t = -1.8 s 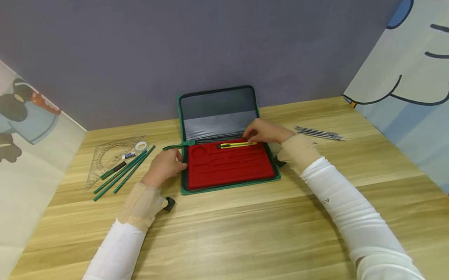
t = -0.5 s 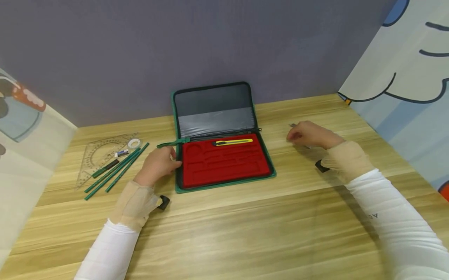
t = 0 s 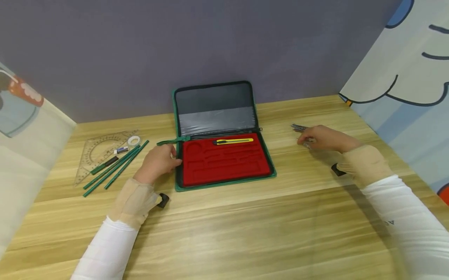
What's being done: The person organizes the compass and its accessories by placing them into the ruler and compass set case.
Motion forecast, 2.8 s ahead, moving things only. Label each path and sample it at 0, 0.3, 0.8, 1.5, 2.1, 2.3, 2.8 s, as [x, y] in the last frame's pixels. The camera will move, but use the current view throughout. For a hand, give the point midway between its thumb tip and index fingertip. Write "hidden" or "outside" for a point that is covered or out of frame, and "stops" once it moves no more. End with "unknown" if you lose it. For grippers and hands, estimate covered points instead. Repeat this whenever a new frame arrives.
small clear plastic accessory box: hidden [309, 147] [309, 147] [300, 148] [274, 148] [265, 149] [244, 146]
right hand: [307, 145] [310, 146] [310, 148] [302, 148] [278, 147] [266, 148] [245, 146]

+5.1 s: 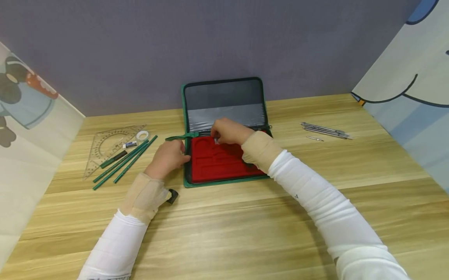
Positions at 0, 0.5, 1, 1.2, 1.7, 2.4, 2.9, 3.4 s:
right hand: [215, 141] [216, 141] [216, 140] [216, 140] [216, 140] [224, 141] [237, 135] [261, 132]

